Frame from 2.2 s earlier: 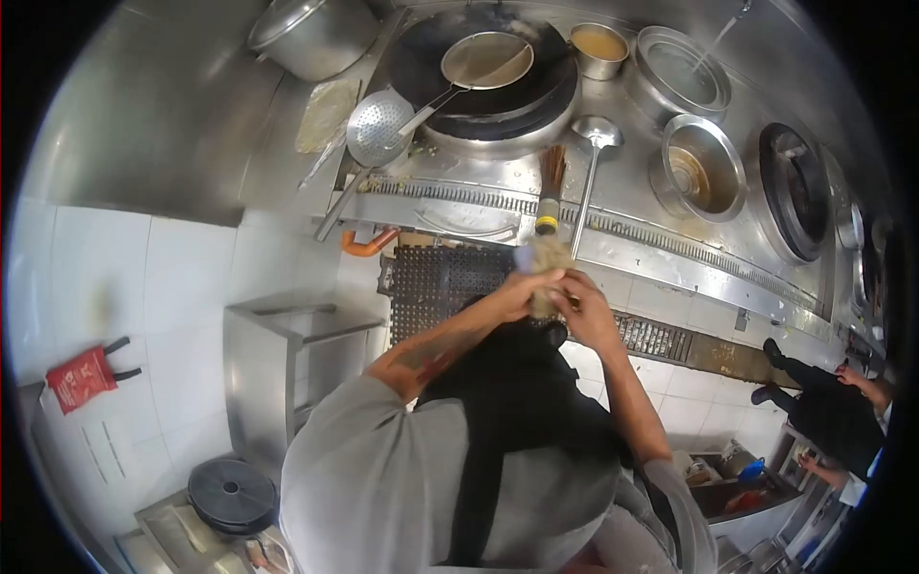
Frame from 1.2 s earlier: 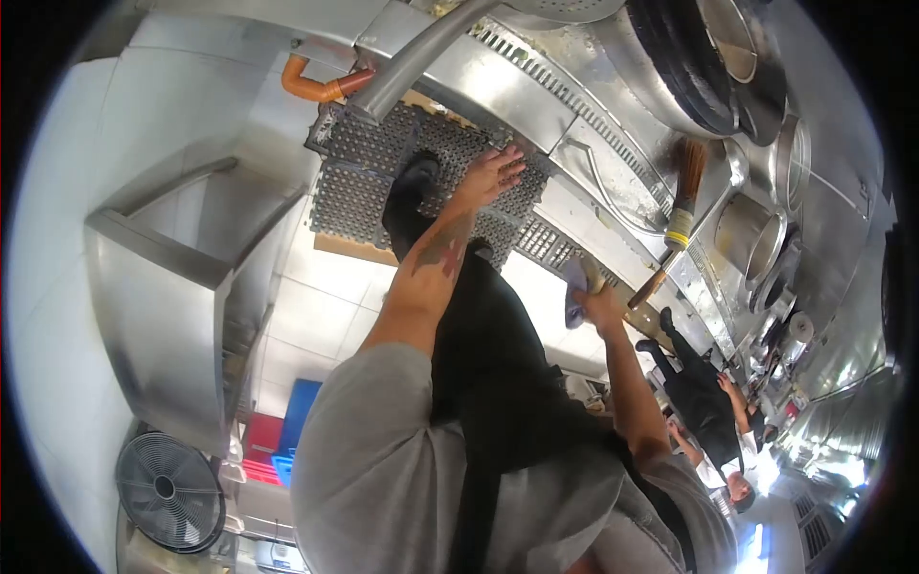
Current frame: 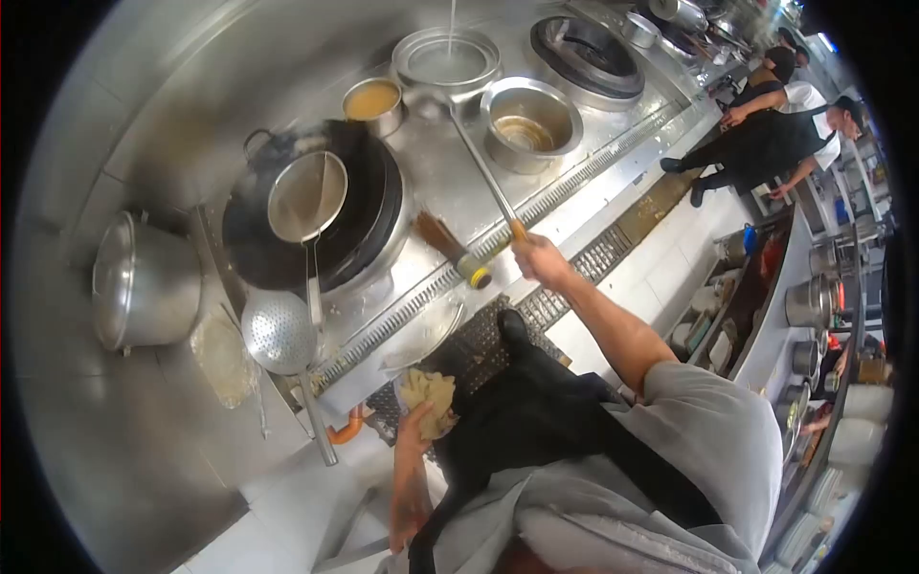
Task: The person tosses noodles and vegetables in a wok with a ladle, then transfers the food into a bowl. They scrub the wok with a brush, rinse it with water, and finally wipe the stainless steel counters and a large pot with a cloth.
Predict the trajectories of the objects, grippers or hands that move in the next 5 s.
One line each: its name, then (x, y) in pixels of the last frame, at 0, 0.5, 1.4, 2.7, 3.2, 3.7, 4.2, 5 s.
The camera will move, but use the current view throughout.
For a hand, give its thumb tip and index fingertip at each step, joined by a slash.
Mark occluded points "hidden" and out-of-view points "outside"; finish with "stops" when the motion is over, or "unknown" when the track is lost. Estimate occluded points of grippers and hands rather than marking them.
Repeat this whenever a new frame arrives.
purple cloth: (401, 393) (443, 383) hidden hidden (552, 413) (737, 345) (780, 328) (758, 337)
tan cloth: (428, 399) (474, 378) (428, 457) (418, 443) (577, 369) (764, 383) (757, 368) (768, 352)
long steel ladle with wooden grip: (472, 158) (483, 72) (520, 64) (505, 179) (503, 219) (520, 227) stops
left hand: (434, 401)/(437, 390) (480, 382)/(477, 370) (427, 459)/(432, 452) (420, 445)/(423, 434) (574, 360)/(573, 351) (758, 337)/(750, 343) (781, 334)/(782, 330) (763, 334)/(767, 343)
right hand: (514, 240)/(514, 244) (510, 82)/(508, 83) (576, 121)/(574, 121) (566, 261)/(561, 246) (581, 309)/(577, 294) (765, 391)/(767, 385) (756, 368)/(760, 368) (767, 352)/(771, 350)

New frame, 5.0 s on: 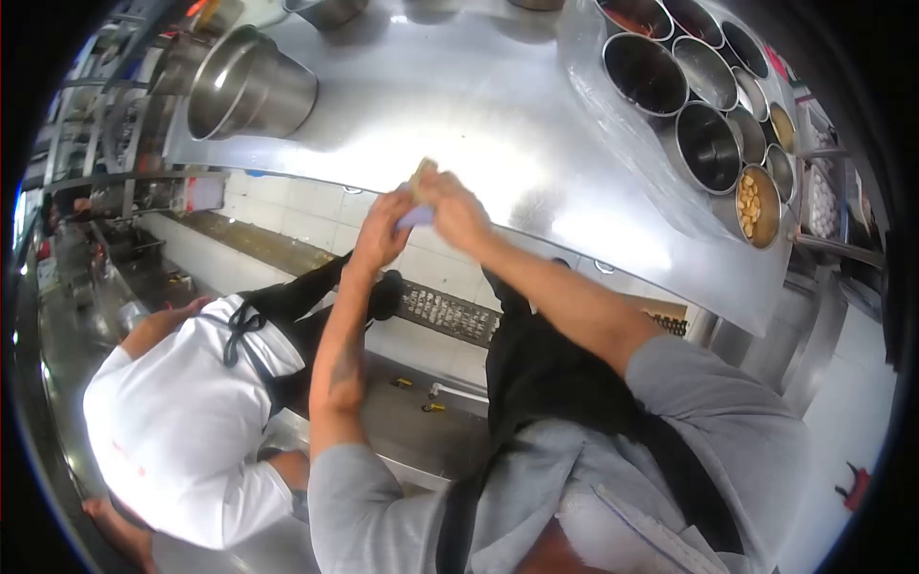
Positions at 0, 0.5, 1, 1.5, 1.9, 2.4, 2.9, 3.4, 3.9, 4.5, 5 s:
purple cloth: (415, 217) (308, 173) (337, 315) (258, 254) (154, 175) (159, 115) (180, 103) (158, 124) (216, 178) hidden hidden
tan cloth: (424, 179) (599, 178) (315, 234) (219, 198) (164, 178) (156, 101) (177, 90) (153, 119) (224, 186) hidden hidden
large empty steel pot: (251, 88) (251, 88) (251, 88) (251, 88) (251, 88) (209, 110) (219, 122) (271, 173) (369, 273) (576, 452) (696, 458)
left hand: (408, 224)/(415, 202) (312, 180)/(306, 167) (330, 311)/(334, 303) (228, 282)/(232, 262) (152, 172)/(146, 167) (151, 172)/(154, 162) (204, 103)/(201, 84) (177, 114)/(175, 106) (230, 193)/(239, 192) (324, 112)/(328, 82) (674, 492)/(687, 500)
right hand: (433, 202)/(418, 186) (601, 189)/(600, 157) (321, 222)/(312, 221) (242, 257)/(252, 247) (224, 74)/(264, 59) (181, 95)/(192, 92) (178, 138)/(194, 130) (220, 210)/(235, 206) (295, 358)/(317, 352) (506, 516)/(520, 506) (673, 532)/(669, 523)

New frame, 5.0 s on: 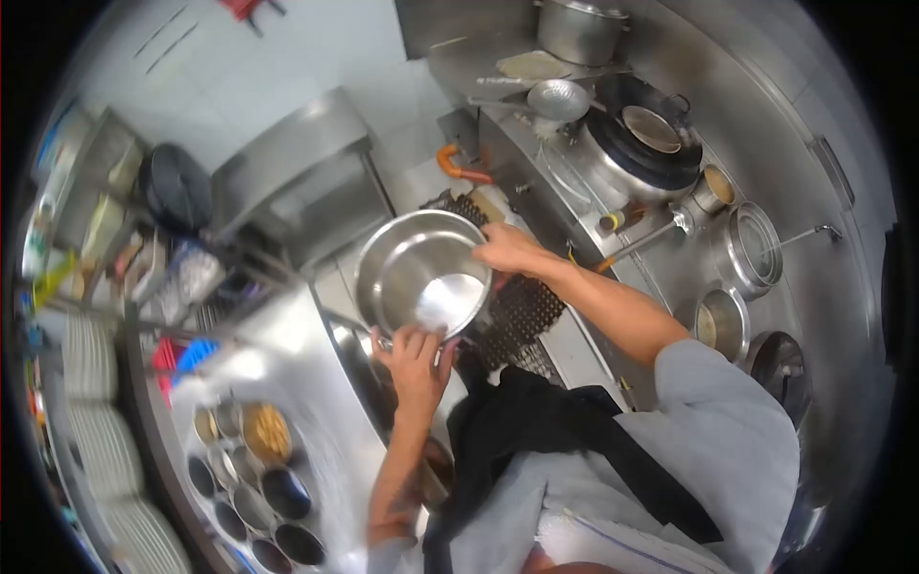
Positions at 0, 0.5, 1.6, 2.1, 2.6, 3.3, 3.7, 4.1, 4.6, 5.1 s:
large empty steel pot: (424, 278) (496, 83) (257, 146) (227, 171) (227, 171) hidden hidden hidden hidden hidden
left hand: (454, 352)/(443, 333) (395, 56)/(414, 62) (219, 134)/(223, 142) (196, 187)/(207, 198) (437, 293)/(448, 302) (512, 396)/(517, 393) (548, 492)/(550, 489) outside unknown
right hand: (482, 252)/(484, 249) (583, 110)/(571, 114) (242, 101)/(257, 109) (224, 137)/(238, 140) (260, 217)/(261, 229) (311, 435)/(315, 439) (423, 567)/(422, 569) outside outside outside

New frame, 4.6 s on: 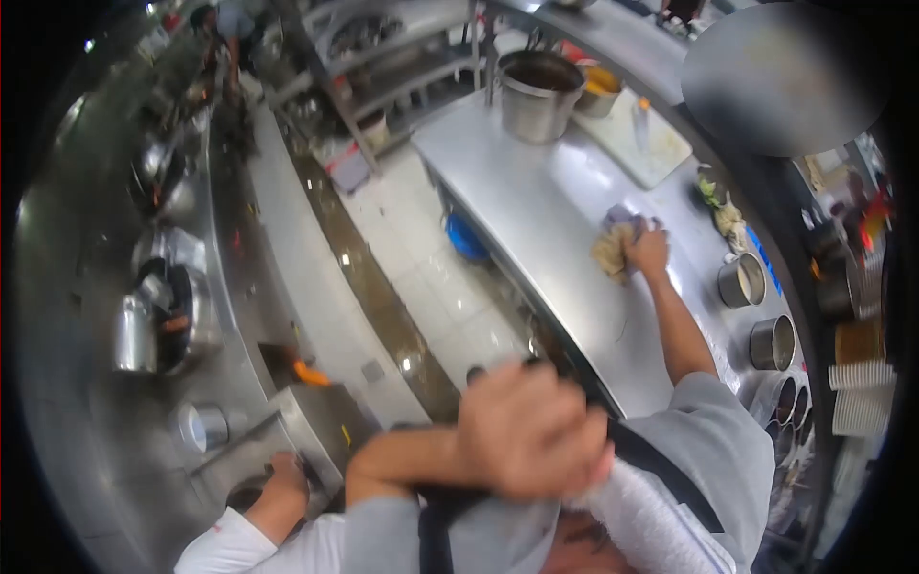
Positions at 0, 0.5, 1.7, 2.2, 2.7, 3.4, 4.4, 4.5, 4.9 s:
purple cloth: (626, 224) (501, 162) (478, 126) (566, 215) (591, 212) (623, 209) (554, 252) (574, 276) (565, 294)
tan cloth: (615, 251) (486, 181) (459, 144) (545, 234) (564, 227) (589, 219) (526, 237) (574, 300) (684, 485)
left hand: (595, 440)/(594, 417) (441, 130)/(434, 126) outside outside unknown
right hand: (624, 235)/(638, 215) (488, 170)/(491, 158) (424, 120)/(461, 113) (544, 218)/(557, 211) unknown

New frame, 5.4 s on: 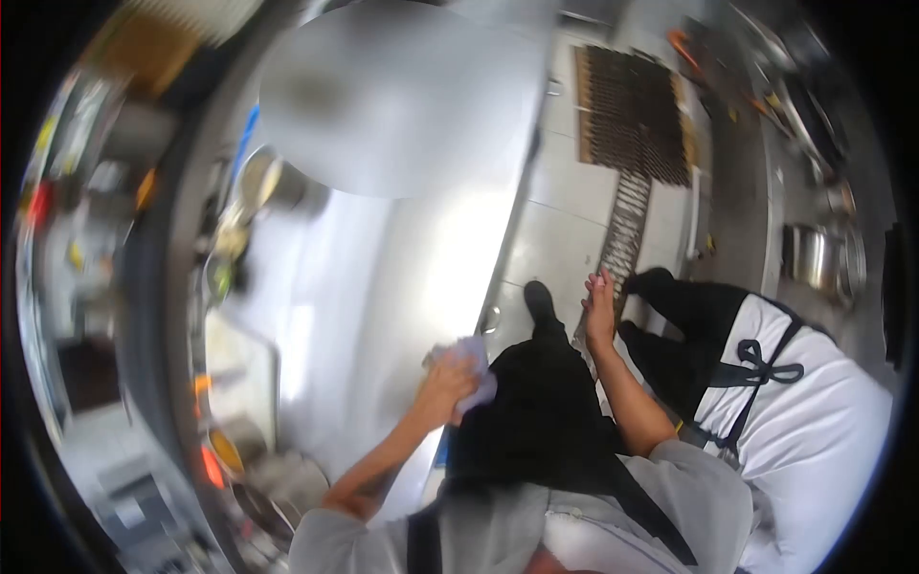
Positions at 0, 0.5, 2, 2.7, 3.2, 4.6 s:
purple cloth: (468, 369) (366, 517) outside outside (277, 455) (354, 559)
tan cloth: (463, 279) (389, 541) hidden hidden (302, 448) outside
left hand: (464, 405)/(476, 382) (371, 531)/(347, 509) outside outside outside (204, 560)/(194, 558)
right hand: (599, 279)/(601, 268) (390, 502)/(381, 483) outside outside (294, 464)/(283, 454) outside/(324, 564)

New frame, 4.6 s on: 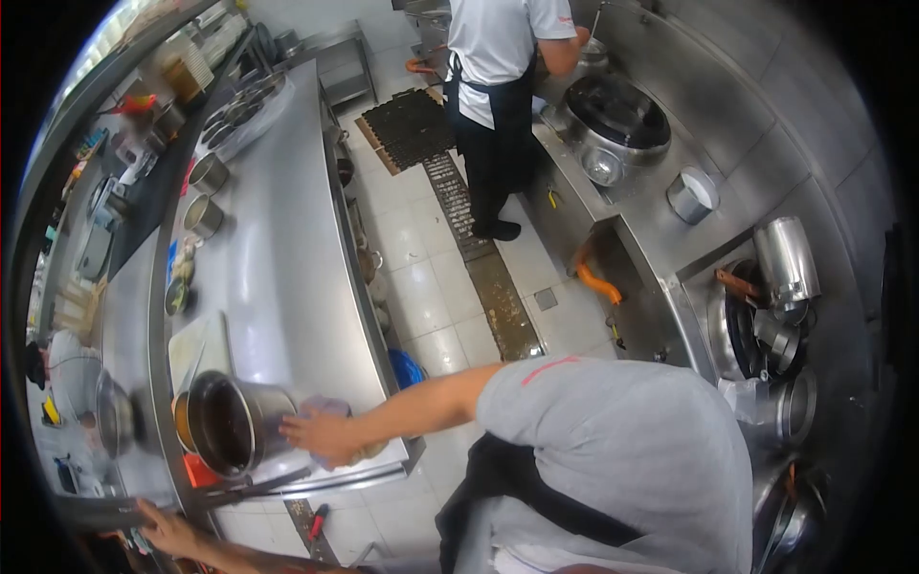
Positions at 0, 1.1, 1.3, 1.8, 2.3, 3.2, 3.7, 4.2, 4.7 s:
purple cloth: (323, 412) (294, 252) (293, 232) (298, 84) (295, 139) (355, 464) (320, 451) hidden hidden
tan cloth: (368, 446) hidden hidden (302, 97) (334, 198) (399, 449) (341, 441) (235, 388) (237, 396)

